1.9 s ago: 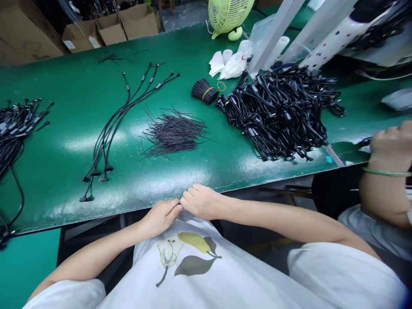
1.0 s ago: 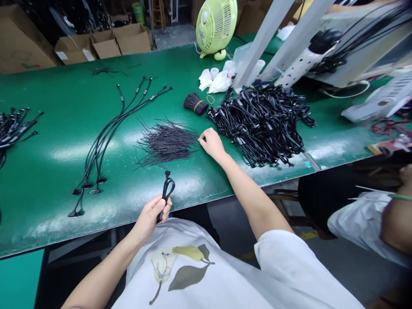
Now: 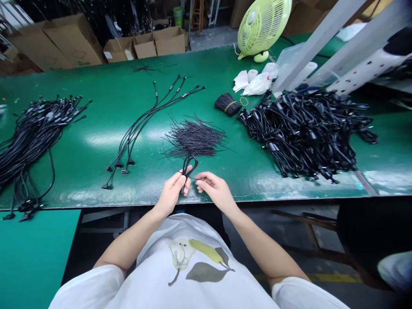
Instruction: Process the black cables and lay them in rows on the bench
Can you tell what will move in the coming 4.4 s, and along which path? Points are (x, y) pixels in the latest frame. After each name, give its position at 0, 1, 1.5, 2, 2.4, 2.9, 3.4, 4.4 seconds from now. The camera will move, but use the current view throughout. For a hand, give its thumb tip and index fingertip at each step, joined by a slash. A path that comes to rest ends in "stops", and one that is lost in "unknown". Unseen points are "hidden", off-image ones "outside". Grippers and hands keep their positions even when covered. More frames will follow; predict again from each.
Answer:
black cable with connectors: (187, 173) (187, 188) (186, 188) (182, 180) (200, 175) (193, 183) (208, 178) (207, 185)
left hand: (187, 177)/(194, 168) (189, 189)/(189, 190) (188, 192)/(188, 192) (182, 166)/(186, 173) (195, 179)/(204, 190) (195, 176)/(195, 186) unknown
right hand: (196, 181)/(195, 180) (195, 192)/(183, 192) unknown

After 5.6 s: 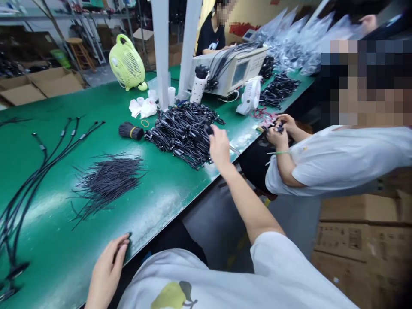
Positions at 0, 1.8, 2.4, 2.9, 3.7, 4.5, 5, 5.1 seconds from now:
black cable with connectors: hidden hidden hidden hidden outside outside (8, 246) (84, 287)
left hand: (124, 246)/(126, 238) outside outside outside outside unknown

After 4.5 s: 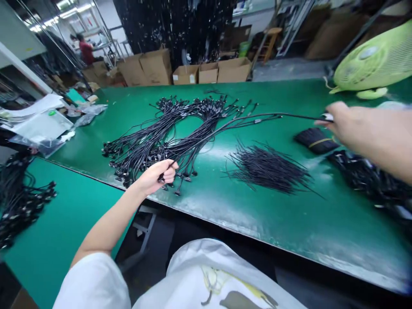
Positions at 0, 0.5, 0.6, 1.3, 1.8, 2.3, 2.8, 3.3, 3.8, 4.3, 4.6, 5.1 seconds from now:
black cable with connectors: (241, 120) (270, 166) (299, 235) (260, 181) (293, 213) (284, 225) (308, 246) (279, 262) (267, 239) (258, 222) (254, 194) (270, 196)
thin black twist tie: hidden hidden hidden hidden hidden hidden hidden hidden hidden hidden (286, 145) (274, 204)
left hand: (174, 159)/(176, 167) (260, 183)/(257, 190) (300, 216)/(294, 219) (245, 177)/(248, 168) (299, 221)/(290, 235) (293, 245)/(277, 247) (308, 245)/(298, 257) (283, 265)/(273, 265) (265, 240)/(253, 241) (257, 222)/(249, 227) (254, 200)/(248, 208) (275, 199)/(271, 196)

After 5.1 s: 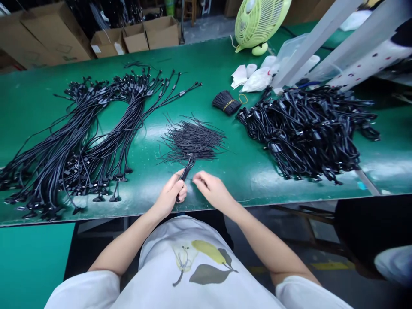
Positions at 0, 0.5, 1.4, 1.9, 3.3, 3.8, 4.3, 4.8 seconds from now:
black cable with connectors: (184, 175) (181, 196) (185, 180) (195, 180) (334, 134) hidden hidden hidden
left hand: (184, 179)/(188, 173) (184, 198)/(181, 206) (178, 197)/(192, 199) (194, 196)/(194, 187) (203, 205)/(206, 201) (144, 188)/(149, 182) (80, 167)/(80, 165) (88, 205)/(94, 205)
right hand: (198, 178)/(197, 181) (187, 204)/(174, 205) (185, 179)/(187, 187) (196, 184)/(197, 189) (313, 137)/(311, 132) unknown

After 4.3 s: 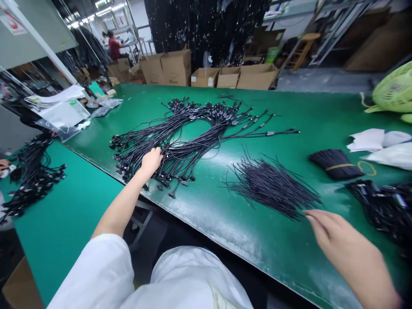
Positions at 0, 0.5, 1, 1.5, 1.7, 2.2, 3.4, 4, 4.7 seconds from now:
black cable with connectors: hidden (189, 159) (161, 157) (207, 148) (244, 217) (229, 195) (265, 250) (293, 266) (250, 278)
left hand: (163, 156)/(162, 154) (177, 191)/(178, 192) (140, 192)/(142, 198) (171, 190)/(177, 193) (240, 245)/(243, 240) (200, 183)/(211, 177) (270, 277)/(254, 274) (283, 273)/(275, 280) (250, 284)/(235, 280)

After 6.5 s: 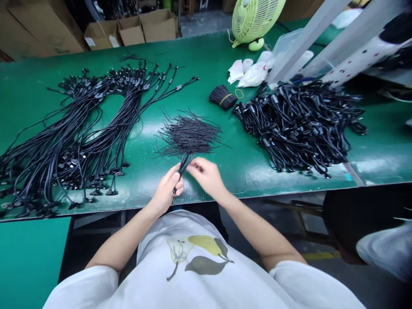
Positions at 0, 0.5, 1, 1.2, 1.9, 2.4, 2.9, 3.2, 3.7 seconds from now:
black cable with connectors: (182, 170) (182, 180) (180, 185) (177, 176) (166, 186) (172, 175) (175, 172) (171, 175) (297, 125)
thin black twist tie: (187, 167) hidden hidden hidden (166, 183) (173, 176) hidden hidden hidden
left hand: (180, 171)/(185, 165) (180, 181)/(185, 184) (177, 185)/(186, 184) (176, 185)/(178, 171) (168, 178)/(178, 182) (175, 185)/(178, 173) (175, 181)/(184, 169) (162, 165)/(173, 164) (168, 177)/(169, 172)
right hand: (190, 163)/(190, 166) (182, 190)/(179, 186) (181, 189)/(183, 190) (179, 180)/(179, 181) (170, 188)/(175, 193) (175, 174)/(177, 185) (178, 180)/(181, 178) (176, 184)/(178, 174) (291, 135)/(295, 139)

